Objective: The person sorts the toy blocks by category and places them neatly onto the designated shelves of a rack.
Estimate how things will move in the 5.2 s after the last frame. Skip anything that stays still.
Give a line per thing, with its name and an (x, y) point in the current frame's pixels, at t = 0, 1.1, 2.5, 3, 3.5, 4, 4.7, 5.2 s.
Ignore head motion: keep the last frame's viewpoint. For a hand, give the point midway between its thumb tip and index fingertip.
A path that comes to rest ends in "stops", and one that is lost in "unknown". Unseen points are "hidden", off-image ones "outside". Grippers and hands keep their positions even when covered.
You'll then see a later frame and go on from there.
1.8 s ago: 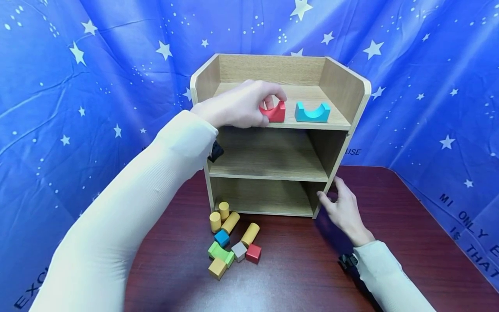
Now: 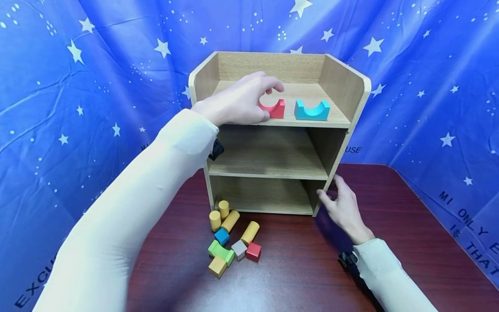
left hand: (279, 100) (254, 113) (239, 148) (233, 166) (231, 183) (229, 199) (226, 211) (225, 219)

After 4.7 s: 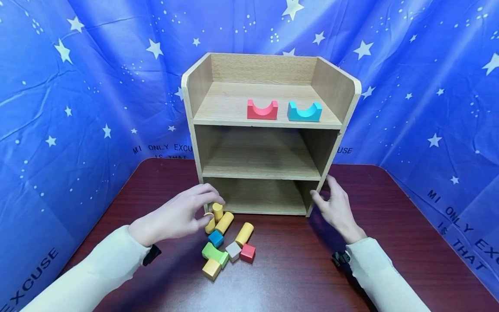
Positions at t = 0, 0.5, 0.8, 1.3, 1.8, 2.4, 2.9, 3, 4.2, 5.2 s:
left hand: (220, 212) (219, 221) (217, 226) (214, 230) (213, 238) (212, 244) (213, 250) (213, 251) (210, 254) (211, 256)

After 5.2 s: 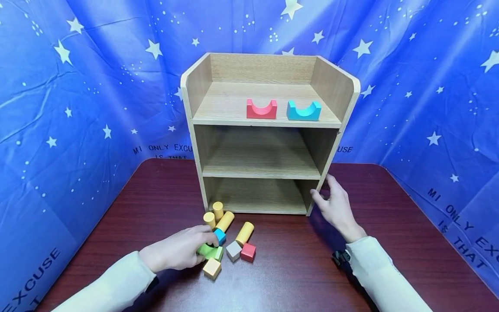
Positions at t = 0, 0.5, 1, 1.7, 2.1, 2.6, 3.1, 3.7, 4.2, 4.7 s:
green arch block: (210, 252) (206, 253) (207, 253) (204, 254) (202, 253) (201, 250) (200, 243) (201, 234) (203, 227) (207, 218)
left hand: (211, 255) (208, 256) (210, 255) (208, 255) (207, 255) (204, 253) (203, 245) (205, 238) (207, 229) (211, 221)

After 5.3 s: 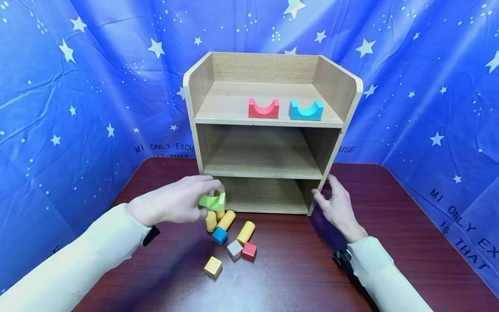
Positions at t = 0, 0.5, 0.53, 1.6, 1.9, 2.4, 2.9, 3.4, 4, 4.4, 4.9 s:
green arch block: (212, 202) (213, 186) (213, 185) (219, 150) (220, 141) (223, 124) (225, 112) (229, 110) stops
left hand: (216, 205) (217, 188) (217, 186) (224, 149) (223, 141) (226, 121) (228, 109) (232, 106) stops

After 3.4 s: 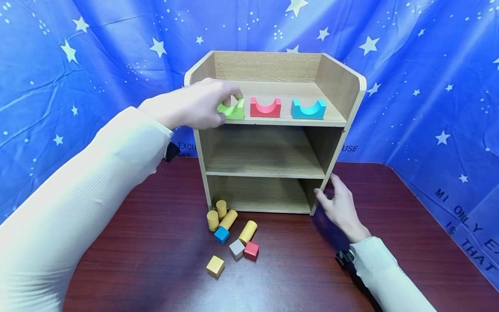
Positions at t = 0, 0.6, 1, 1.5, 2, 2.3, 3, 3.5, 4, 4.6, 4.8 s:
left hand: (233, 105) (232, 103) (233, 103) (233, 103) (234, 100) (234, 98) (235, 109) (233, 130) (232, 156) (223, 176) (222, 181)

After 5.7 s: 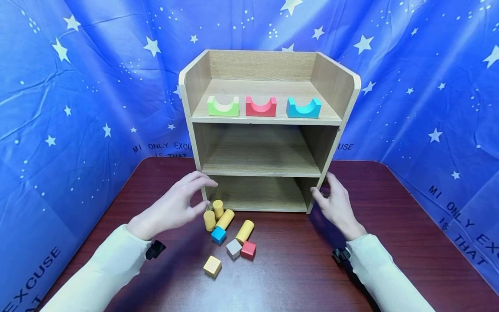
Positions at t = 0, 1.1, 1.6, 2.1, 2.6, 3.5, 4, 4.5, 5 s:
left hand: (215, 195) (214, 207) (212, 210) (214, 214) (215, 216) stops

